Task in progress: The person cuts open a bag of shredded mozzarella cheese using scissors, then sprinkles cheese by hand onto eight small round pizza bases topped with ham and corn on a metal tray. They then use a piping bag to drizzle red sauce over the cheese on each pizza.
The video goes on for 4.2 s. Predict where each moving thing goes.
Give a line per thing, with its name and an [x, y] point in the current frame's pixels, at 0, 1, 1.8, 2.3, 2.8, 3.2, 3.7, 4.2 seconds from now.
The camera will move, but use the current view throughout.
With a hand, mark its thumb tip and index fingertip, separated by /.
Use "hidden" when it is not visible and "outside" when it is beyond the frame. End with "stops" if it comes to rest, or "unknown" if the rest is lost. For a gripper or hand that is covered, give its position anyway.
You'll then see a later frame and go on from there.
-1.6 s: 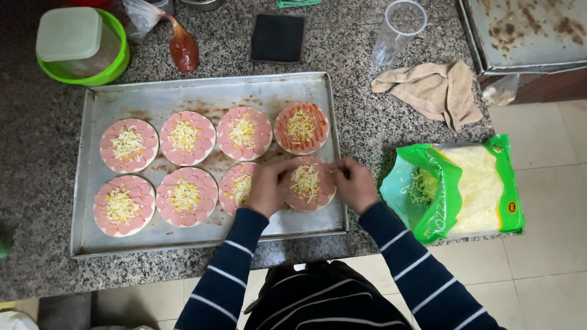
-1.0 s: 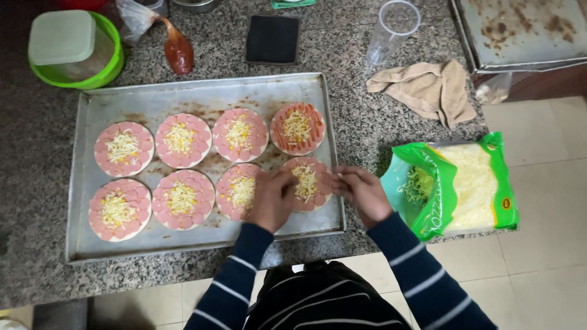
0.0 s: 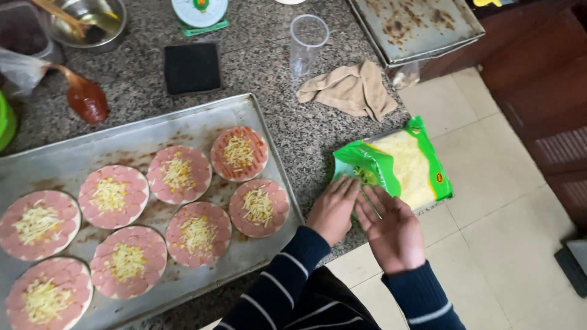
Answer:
green bag of shredded mozzarella: [395, 171] [395, 174] [433, 171] [435, 154] [444, 169] [443, 178] [436, 167] [447, 166]
left hand: [343, 209]/[360, 180] [399, 214]/[394, 231] [440, 203]/[420, 203] [487, 156]/[465, 108] [475, 138]/[464, 153] [488, 137]/[478, 149] [468, 144]/[456, 147] [464, 146]/[458, 154]
right hand: [392, 198]/[375, 189] [347, 138]/[350, 142] [496, 135]/[478, 132] [483, 114]/[474, 114] [492, 129]/[488, 129] [495, 131]/[490, 132] [501, 127]/[492, 130] [506, 129]/[505, 134]

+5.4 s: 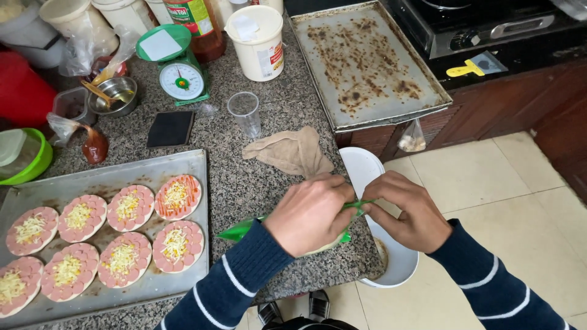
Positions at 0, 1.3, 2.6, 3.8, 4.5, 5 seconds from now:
green bag of shredded mozzarella: [328, 240] [334, 233] [322, 230] [308, 235] [313, 237] [305, 238]
left hand: [346, 208]/[348, 211] [333, 215]/[338, 215] [313, 207]/[319, 209] [292, 216]/[294, 223] [301, 212]/[305, 220] [296, 220]/[292, 230]
right hand: [365, 203]/[355, 201] [358, 210]/[360, 216] [335, 207]/[336, 210] [319, 210]/[322, 211] [320, 214]/[323, 218] [322, 215]/[325, 218]

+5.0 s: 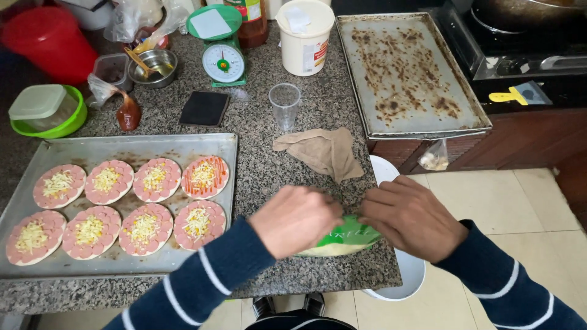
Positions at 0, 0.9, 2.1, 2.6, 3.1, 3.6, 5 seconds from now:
green bag of shredded mozzarella: [339, 237] [333, 233] [185, 257] outside outside outside outside
piping bag of red sauce: [127, 112] [127, 112] [127, 112] [127, 112] [127, 112] [127, 112] [214, 185]
left hand: [335, 218]/[327, 227] [283, 217]/[273, 223] [69, 289]/[59, 314] outside outside outside [188, 170]/[183, 183]
right hand: [360, 217]/[361, 220] [404, 217]/[417, 217] [351, 166]/[354, 166] unknown

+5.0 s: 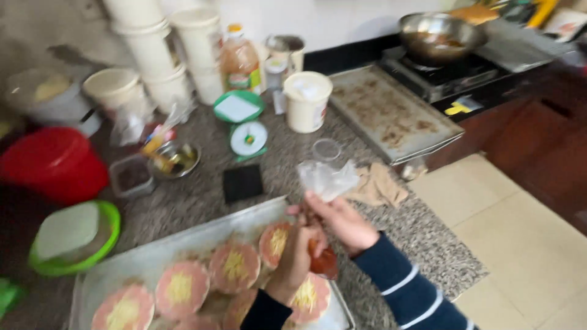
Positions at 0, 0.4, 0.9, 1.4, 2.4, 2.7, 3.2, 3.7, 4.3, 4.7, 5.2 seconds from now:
piping bag of red sauce: [320, 243] [331, 228] [299, 257] [230, 324] [181, 292] [184, 290] [194, 266] [199, 260] [176, 267] [177, 275] [163, 279]
left hand: [314, 233]/[317, 246] [329, 250]/[329, 262] [306, 262]/[309, 288] outside/[240, 268] [131, 252]/[147, 282] [134, 247]/[158, 268] [210, 232]/[221, 260] [216, 232]/[222, 246] [183, 232]/[216, 250] [185, 249]/[193, 268] [180, 251]/[198, 266]
right hand: [307, 196]/[287, 214] [335, 187]/[338, 210] [253, 258]/[255, 249] [228, 313]/[241, 319] [231, 285]/[229, 296] [241, 286]/[241, 292] [292, 289]/[295, 299] [282, 289]/[285, 300] [277, 283]/[280, 294] [279, 272]/[278, 284] [281, 271]/[279, 282]

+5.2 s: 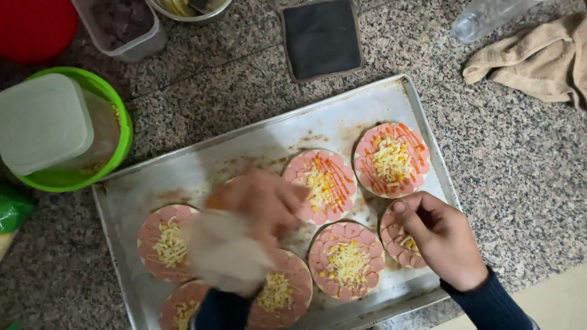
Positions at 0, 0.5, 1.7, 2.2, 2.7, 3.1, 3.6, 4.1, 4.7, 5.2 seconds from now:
piping bag of red sauce: [229, 223] [206, 226] [234, 245] [196, 248] [137, 261] [169, 271] [146, 294] [179, 288] [178, 285] [170, 278]
left hand: [261, 200]/[290, 218] [263, 211]/[266, 222] [237, 231]/[250, 211] [234, 214]/[240, 237] [132, 267]/[214, 250] [170, 233]/[204, 213] [169, 271]/[214, 257] [219, 247]/[232, 249] [221, 255]/[221, 247] [216, 271]/[223, 266]
right hand: [398, 207]/[391, 219] [395, 208]/[391, 219] [389, 205]/[389, 218] [370, 210]/[373, 223] [361, 216]/[363, 226] [352, 216]/[354, 226] [347, 220]/[348, 230] [344, 224]/[346, 232] [338, 226]/[340, 233] [322, 229]/[328, 241]

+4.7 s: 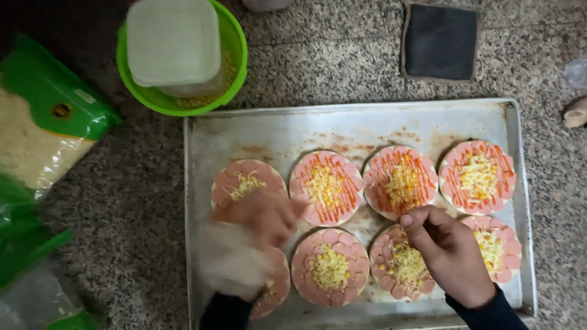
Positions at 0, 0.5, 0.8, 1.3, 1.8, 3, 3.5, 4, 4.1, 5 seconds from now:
piping bag of red sauce: [231, 237] [218, 229] [206, 204] [169, 221] [150, 236] [115, 276] [157, 268] [159, 265] [161, 265] [198, 328]
left hand: [279, 220]/[279, 212] [263, 235]/[269, 232] [187, 195]/[223, 214] [195, 193]/[197, 212] [212, 208]/[210, 203] [151, 233]/[175, 266] [196, 251]/[192, 248] [171, 265]/[196, 249] [152, 273]/[186, 246] [218, 292]/[237, 304]
right hand: [408, 222]/[405, 230] [395, 220]/[395, 233] [387, 221]/[387, 231] [378, 222]/[375, 229] [370, 216]/[368, 225] [352, 221]/[352, 231] [349, 221]/[350, 232] [350, 224]/[349, 231] [350, 224]/[348, 231] [360, 251]/[362, 258]

